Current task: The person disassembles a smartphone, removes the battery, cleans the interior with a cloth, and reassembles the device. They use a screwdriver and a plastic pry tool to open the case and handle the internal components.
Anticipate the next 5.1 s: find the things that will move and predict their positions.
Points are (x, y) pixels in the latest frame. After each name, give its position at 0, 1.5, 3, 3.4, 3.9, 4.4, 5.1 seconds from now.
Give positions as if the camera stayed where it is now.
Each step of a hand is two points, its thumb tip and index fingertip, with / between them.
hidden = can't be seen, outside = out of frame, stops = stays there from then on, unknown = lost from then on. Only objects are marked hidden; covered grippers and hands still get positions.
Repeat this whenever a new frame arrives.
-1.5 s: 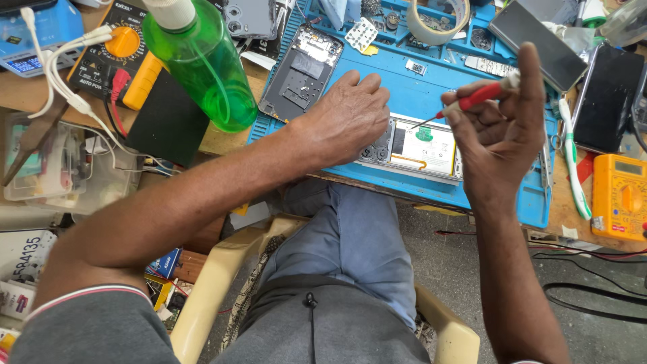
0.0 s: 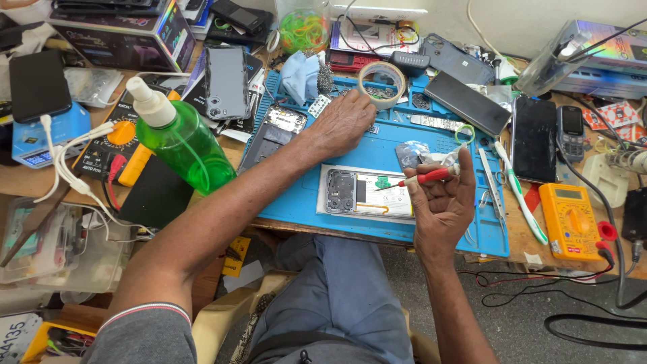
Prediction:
red-handled screwdriver: (429, 177) (369, 181) (344, 191) (342, 193) (346, 192) (449, 170) (438, 174)
curved metal tweezers: hidden (426, 205) (426, 205) (426, 205) (426, 205) (438, 196) (449, 186)
opened smartphone with exposed battery: (374, 195) (348, 191) (357, 192) (354, 191) (352, 193) (358, 194) (358, 194)
left hand: (364, 123)/(364, 119) (325, 202)/(327, 192) (325, 220)/(331, 197) (327, 219)/(332, 197) (333, 214)/(332, 197) (358, 140)/(357, 138) (323, 215)/(325, 160)
right hand: (411, 182)/(463, 148) (371, 188)/(405, 159) (350, 200)/(369, 172) (351, 202)/(366, 177) (354, 199)/(373, 174) (436, 175)/(489, 159) (449, 207)/(458, 190)

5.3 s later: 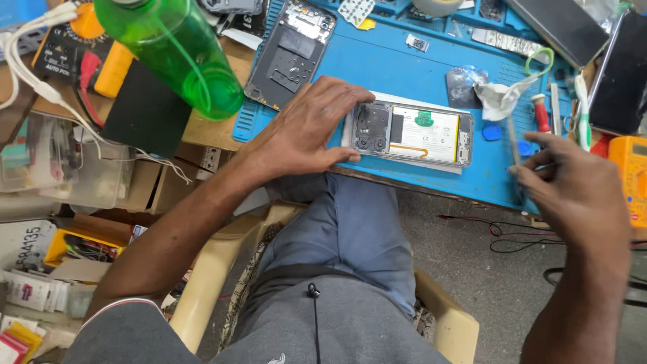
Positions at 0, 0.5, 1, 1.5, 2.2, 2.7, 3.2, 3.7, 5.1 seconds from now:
curved metal tweezers: (515, 152) (447, 216) (472, 179) (430, 158) (427, 160) (417, 159) (421, 155) (421, 151) (495, 177)
left hand: (355, 159)/(368, 95) (391, 231)/(394, 222) (376, 189)/(379, 135) (362, 164)/(371, 101) (360, 163)/(370, 100) (363, 165)/(372, 101) (363, 164)/(375, 118) (368, 162)/(368, 154) (375, 164)/(388, 102)
right hand: (518, 177)/(532, 144) (427, 232)/(438, 214) (438, 182)/(441, 171) (408, 164)/(406, 157) (400, 163)/(401, 157) (390, 162)/(394, 155) (390, 158)/(395, 152) (393, 155)/(398, 147) (456, 179)/(467, 173)

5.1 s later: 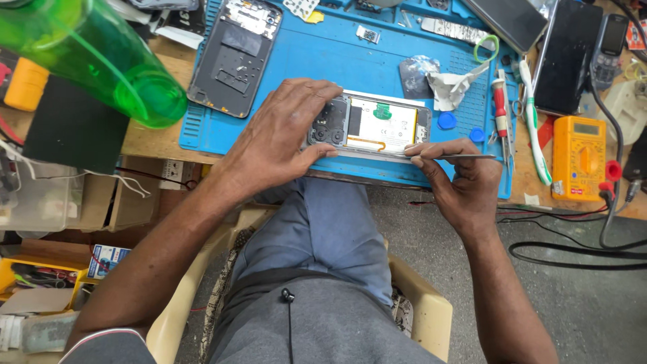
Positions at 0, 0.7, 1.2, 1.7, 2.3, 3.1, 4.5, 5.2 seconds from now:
curved metal tweezers: (452, 157) (436, 156) (431, 160) (425, 159) (423, 168) (420, 160) (432, 162) (403, 155)
left hand: (332, 154)/(337, 87) (331, 157)/(329, 90) stops
right hand: (417, 161)/(427, 153) (401, 159)/(408, 156) (398, 162)/(403, 157) (387, 157)/(393, 155) (389, 161)/(398, 165) (381, 156)/(389, 156) (385, 153)/(393, 154) (370, 154)/(379, 153)

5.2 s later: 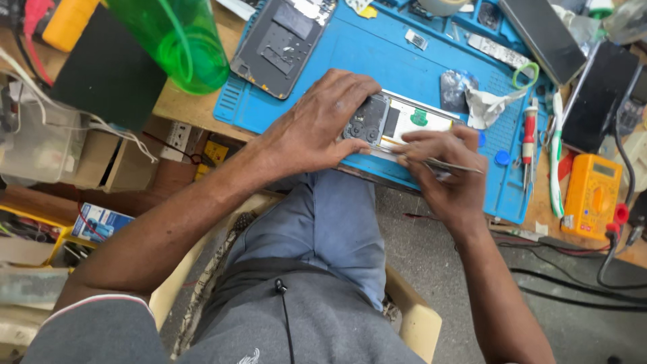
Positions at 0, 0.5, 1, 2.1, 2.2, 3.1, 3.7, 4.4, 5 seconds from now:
curved metal tweezers: (439, 163) (447, 162) (491, 166) (491, 159) (499, 158) (503, 159) (494, 163) (483, 156) (457, 155)
right hand: (405, 157)/(414, 157) (413, 163)/(415, 160) (444, 161)/(453, 160) (453, 165)/(463, 165) (456, 168)/(463, 164) (454, 164)/(464, 159) (448, 164)/(463, 166) (434, 162)/(438, 154) (417, 156)/(421, 152)

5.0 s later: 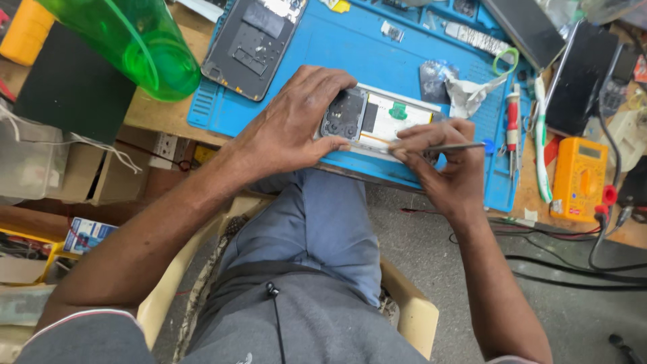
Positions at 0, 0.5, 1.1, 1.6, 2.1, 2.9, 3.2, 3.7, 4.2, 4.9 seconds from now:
curved metal tweezers: (439, 149) (420, 141) (496, 176) (502, 176) (505, 179) (526, 171) (500, 198) (565, 224) (495, 165) (479, 130)
opened smartphone with exposed battery: (382, 121) (377, 122) (390, 121) (395, 123) (392, 123) (391, 121) (409, 119) (409, 119) (399, 131) (389, 129)
white paper pad: (372, 154) (372, 154) (372, 154) (372, 154) (372, 154) (372, 154) (372, 154) (372, 154) (396, 100) (389, 100)
left hand: (341, 150)/(348, 83) (342, 149)/(349, 86) (358, 147)/(358, 143) (387, 201)/(393, 187) (368, 140)/(364, 139) (366, 142)/(371, 139) (406, 219)/(392, 203) (376, 207)/(357, 197) (360, 166)/(368, 101) (355, 172)/(365, 119)
right hand: (399, 151)/(403, 148) (386, 149)/(391, 148) (458, 164)/(482, 163) (463, 164)/(483, 168) (468, 167)/(488, 168) (488, 158)/(513, 155) (464, 195)/(486, 186) (516, 205)/(536, 205) (465, 151)/(474, 150) (448, 124)/(457, 127)

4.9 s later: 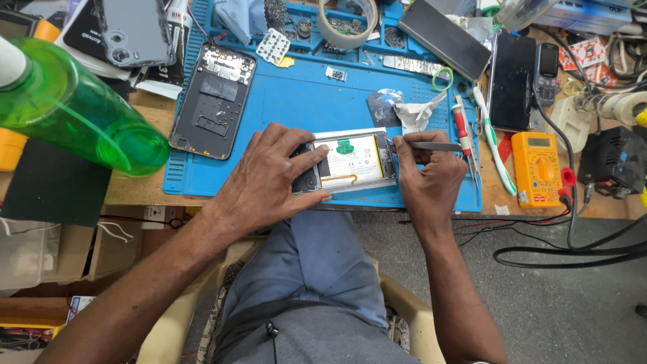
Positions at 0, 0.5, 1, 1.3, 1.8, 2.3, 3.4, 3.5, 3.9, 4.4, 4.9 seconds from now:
curved metal tweezers: (427, 146) (423, 143) (426, 157) (422, 150) (422, 152) (475, 144) (421, 135) (407, 137) (409, 135) (364, 125) (375, 130)
opened smartphone with exposed battery: (340, 162) (338, 162) (337, 162) (336, 163) (334, 167) (330, 166) (335, 160) (335, 163) (334, 162) (326, 161) (327, 168)
left hand: (322, 203)/(322, 153) (323, 204)/(323, 154) (324, 203)/(322, 152) (324, 203)/(323, 153) (322, 201)/(320, 152) (311, 209)/(296, 133) (317, 193)/(344, 159) (316, 190)/(345, 157) (321, 191)/(345, 161) stops
right hand: (398, 145)/(407, 146) (396, 142)/(406, 144) (400, 155)/(410, 158) (396, 149)/(405, 151) (394, 136)/(404, 136) (443, 163)/(453, 145) (388, 144)/(387, 134) (387, 146)/(384, 136) (373, 140)/(371, 131) (351, 139)/(350, 131) (344, 131)/(344, 123)

